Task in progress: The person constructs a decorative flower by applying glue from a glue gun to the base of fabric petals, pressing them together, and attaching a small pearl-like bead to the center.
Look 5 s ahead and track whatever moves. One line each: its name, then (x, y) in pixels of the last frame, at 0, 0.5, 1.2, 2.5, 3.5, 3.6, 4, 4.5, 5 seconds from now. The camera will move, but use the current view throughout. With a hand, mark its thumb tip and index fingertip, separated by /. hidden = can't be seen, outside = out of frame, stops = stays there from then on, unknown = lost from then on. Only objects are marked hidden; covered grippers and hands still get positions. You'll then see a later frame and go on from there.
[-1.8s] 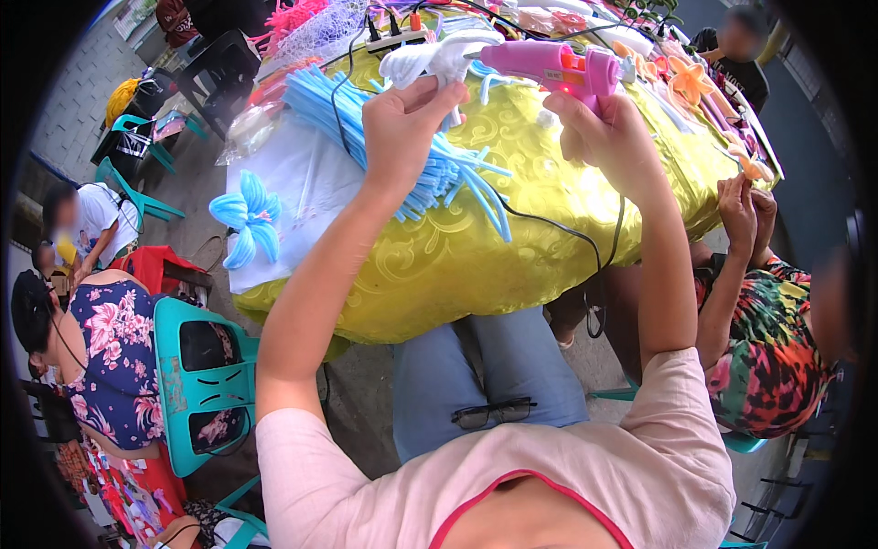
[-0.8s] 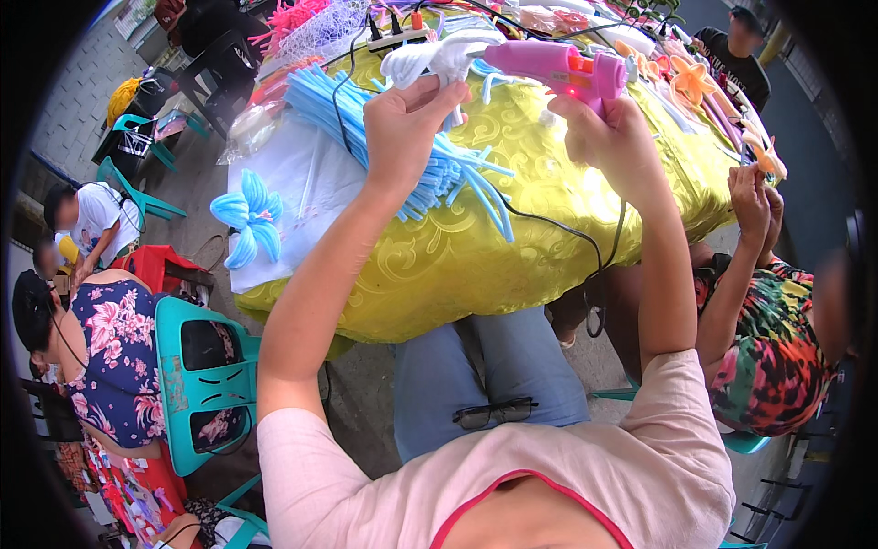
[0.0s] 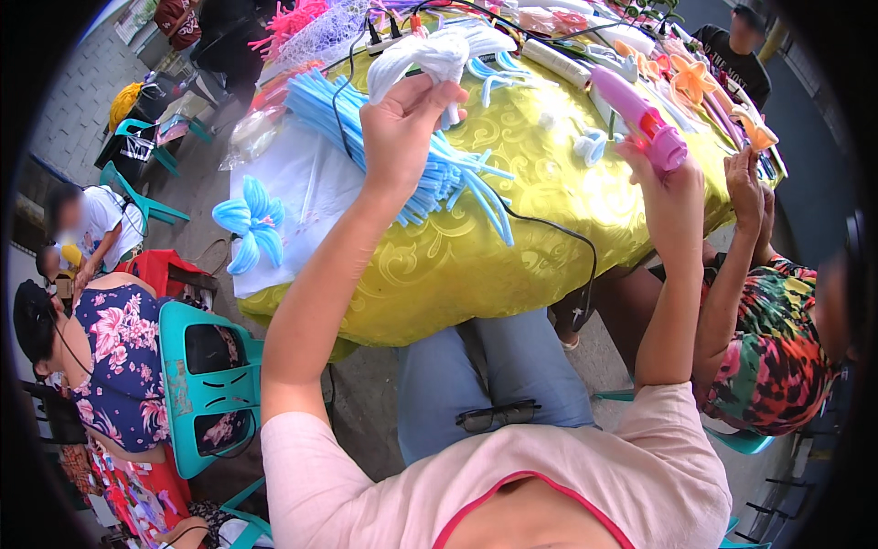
white pipe-cleaner flower: (436, 55) (452, 58) (469, 62) (460, 58) (465, 66) (464, 69) (456, 71) (453, 76) (443, 70)
pink hot glue gun: (642, 121) (637, 144) stops
left hand: (452, 86)/(453, 79) (461, 91)/(464, 87) (472, 100)/(474, 93) (468, 95)/(470, 88) (461, 104)/(453, 88) (456, 108)/(450, 86) (451, 111)/(445, 99) (448, 119)/(441, 109) (448, 110)/(438, 89)
right hand: (617, 144)/(635, 141) (633, 153)/(660, 141) (518, 77)/(532, 56) (488, 68)/(488, 71) (522, 151)/(538, 111) (494, 139)/(509, 85) (467, 148)/(454, 109) (456, 154)/(441, 119) (450, 265)/(460, 251)

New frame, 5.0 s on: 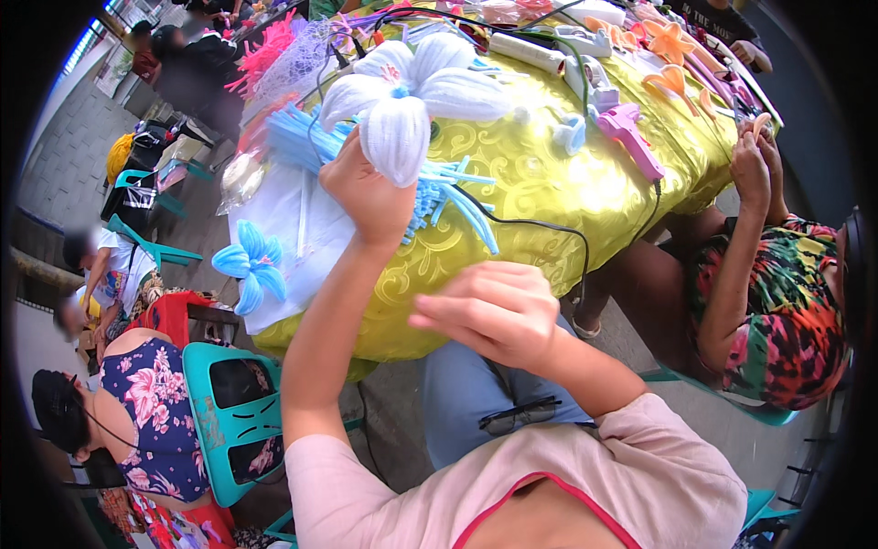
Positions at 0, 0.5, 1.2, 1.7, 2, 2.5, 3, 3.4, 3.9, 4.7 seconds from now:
white pipe-cleaner flower: (403, 93) (422, 80) (423, 104) (391, 82) (375, 76) (388, 108) (409, 118) (417, 117) (430, 118) (435, 114)
pink hot glue gun: (624, 130) (624, 128) (723, 126) (579, 91) (610, 102) (571, 112) (553, 131) (550, 124) (553, 127) (571, 127)
left hand: (417, 134)/(402, 116) (430, 111)/(424, 110) (411, 131)/(400, 122) (400, 122)/(415, 107) (389, 108)/(396, 96) (390, 133)/(383, 122) (397, 142)/(395, 134) (406, 140)/(402, 129) (415, 143)/(410, 130) (418, 139)/(407, 130)
right hand: (440, 305)/(446, 293) (627, 149)/(646, 136) (691, 134)/(679, 117) (559, 115)/(552, 116) (605, 100)/(578, 116) (573, 159)/(548, 133) (551, 176)/(543, 145) (549, 164)/(537, 148) (550, 166)/(543, 146) (571, 164)/(562, 145)

